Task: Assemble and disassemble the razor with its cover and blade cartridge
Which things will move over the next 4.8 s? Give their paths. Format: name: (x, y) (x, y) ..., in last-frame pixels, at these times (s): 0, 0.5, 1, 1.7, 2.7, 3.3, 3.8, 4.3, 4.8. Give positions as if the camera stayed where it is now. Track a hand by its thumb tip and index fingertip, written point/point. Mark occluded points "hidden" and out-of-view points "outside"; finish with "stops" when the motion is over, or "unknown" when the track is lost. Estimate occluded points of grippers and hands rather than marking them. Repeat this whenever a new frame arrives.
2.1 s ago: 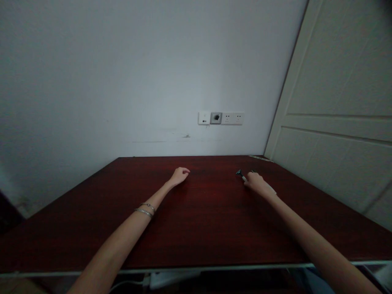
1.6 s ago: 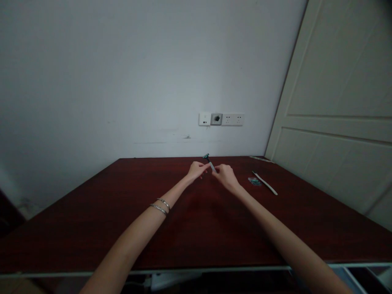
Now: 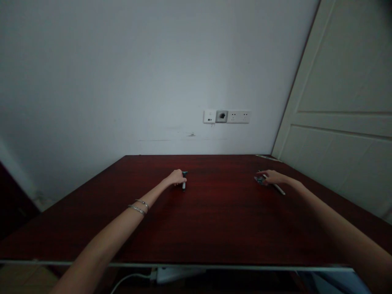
blade cartridge in clear case: (260, 179) (260, 179) (254, 177) (217, 180) (211, 181) stops
white toothbrush with dark bristles: (276, 186) (276, 186) (276, 186) (276, 186) (272, 182) (272, 182) (272, 182) (248, 167) (208, 165)
left hand: (185, 181)/(182, 184) (188, 182)/(181, 185) (194, 169)/(188, 174) (218, 187)/(216, 180) (211, 185)/(208, 180) (212, 186)/(209, 180) (213, 186)/(210, 174) (203, 167)/(205, 167) (207, 162)/(206, 168)
right hand: (265, 183)/(256, 175) (264, 183)/(255, 173) (257, 180)/(252, 167) (223, 186)/(214, 171) (270, 178)/(274, 177) (270, 183)/(275, 186) (273, 185)/(275, 186) (249, 171)/(249, 172) (209, 169)/(210, 171)

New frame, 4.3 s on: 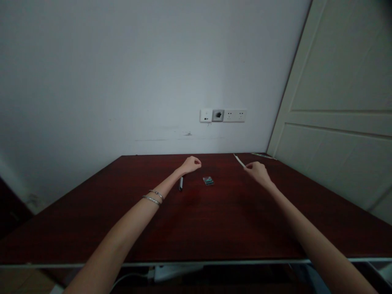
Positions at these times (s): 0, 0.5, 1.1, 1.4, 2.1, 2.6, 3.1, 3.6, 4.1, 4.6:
white toothbrush with dark bristles: (243, 165) (204, 164) (197, 172) (195, 180) (194, 184) stops
left hand: (200, 166)/(201, 166) (203, 161)/(202, 167) (199, 169)/(197, 172) (196, 178)/(195, 180) (196, 182)/(195, 180) (197, 183)/(195, 181) (200, 183)/(195, 182) (177, 162)/(175, 166) (170, 170)/(167, 169) (169, 171)/(169, 171)
right hand: (245, 169)/(244, 170) (206, 168)/(207, 170) (200, 172)/(203, 171) (210, 179)/(207, 172) (206, 184)/(203, 174) (207, 184)/(203, 174) (207, 185)/(204, 174) (215, 172)/(214, 169) (220, 173)/(217, 171) (221, 174)/(218, 171)

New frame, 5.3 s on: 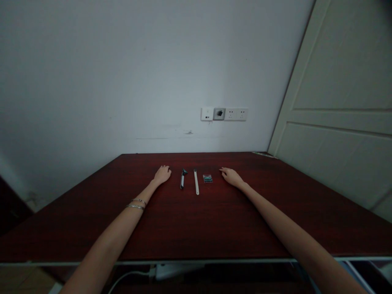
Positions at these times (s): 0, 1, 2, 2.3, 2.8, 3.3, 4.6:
gray and black razor handle: (183, 181) (182, 180) (197, 168) (198, 170) (201, 170) (203, 174) (203, 179)
dark green razor head: (185, 171) (184, 171) (199, 157) (201, 157) (197, 157) (202, 161) (199, 165)
left hand: (169, 170)/(169, 169) (186, 181)/(180, 181) (197, 169)/(195, 174) (200, 170)/(199, 176) (188, 153)/(189, 161) (189, 153)/(196, 158) (196, 158)/(208, 160)
right hand: (222, 173)/(219, 170) (223, 173)/(219, 170) (203, 162)/(198, 164) (199, 166)/(197, 168) (198, 165)/(197, 166) (198, 167)/(199, 169) (200, 166)/(199, 175)

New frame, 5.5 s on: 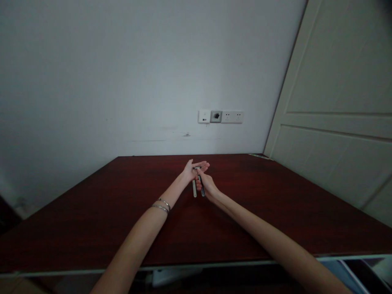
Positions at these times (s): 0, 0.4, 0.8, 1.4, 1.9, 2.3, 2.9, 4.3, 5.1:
gray and black razor handle: (202, 182) (200, 178) (201, 178) (201, 177) (205, 173) (206, 175) (206, 174) (192, 171) (186, 164)
dark green razor head: (197, 167) (197, 164) (198, 163) (199, 162) (190, 166) (179, 178) (180, 179) hidden hidden
left hand: (193, 160)/(205, 162) (190, 159)/(200, 157) (195, 162)/(202, 158) (196, 162)/(201, 156) (192, 172)/(193, 165) (182, 184)/(184, 173) (182, 185)/(183, 174) (197, 176)/(197, 174) (192, 170)/(191, 170)
right hand: (197, 168)/(197, 178) (199, 165)/(198, 175) (200, 165)/(198, 174) (201, 164)/(198, 174) (205, 162)/(202, 171) (206, 162)/(202, 172) (206, 163)/(202, 172) (202, 160)/(202, 158) (191, 183)/(192, 177)

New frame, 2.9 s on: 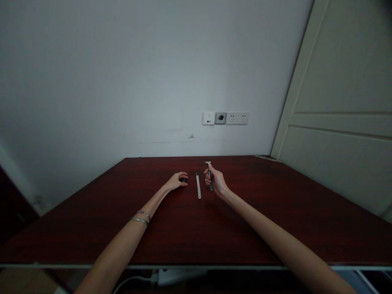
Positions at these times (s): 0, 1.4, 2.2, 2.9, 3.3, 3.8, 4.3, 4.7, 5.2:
gray and black razor handle: (210, 176) (197, 172) (190, 165) (193, 168) (195, 172) (196, 174) (194, 173) (193, 171) (197, 175)
white toothbrush with dark bristles: (198, 185) (198, 185) (198, 189) (206, 162) (210, 154) (212, 164) (213, 162) (217, 161) (211, 165)
left hand: (187, 186)/(188, 175) (202, 177)/(201, 175) (196, 171)/(196, 171) (199, 175)/(197, 175) (200, 180)/(198, 175) stops
right hand: (210, 164)/(206, 173) (206, 162)/(206, 159) (196, 184)/(196, 178) (208, 166)/(205, 159) (218, 161)/(210, 154) (224, 167)/(213, 161) (223, 166)/(214, 160) (224, 165)/(216, 160) (223, 168)/(214, 163)

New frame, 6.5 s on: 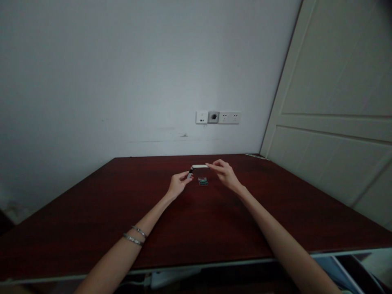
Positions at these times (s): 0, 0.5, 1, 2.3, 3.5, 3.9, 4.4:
white toothbrush with dark bristles: (206, 166) (210, 166) (210, 165) (207, 162) (207, 162) (200, 165) (198, 174)
right hand: (217, 169)/(207, 164) (220, 169)/(209, 164) (220, 169)/(209, 163) (218, 168)/(208, 161) (216, 170)/(209, 161) (202, 171)/(199, 164) (198, 178)/(195, 170)

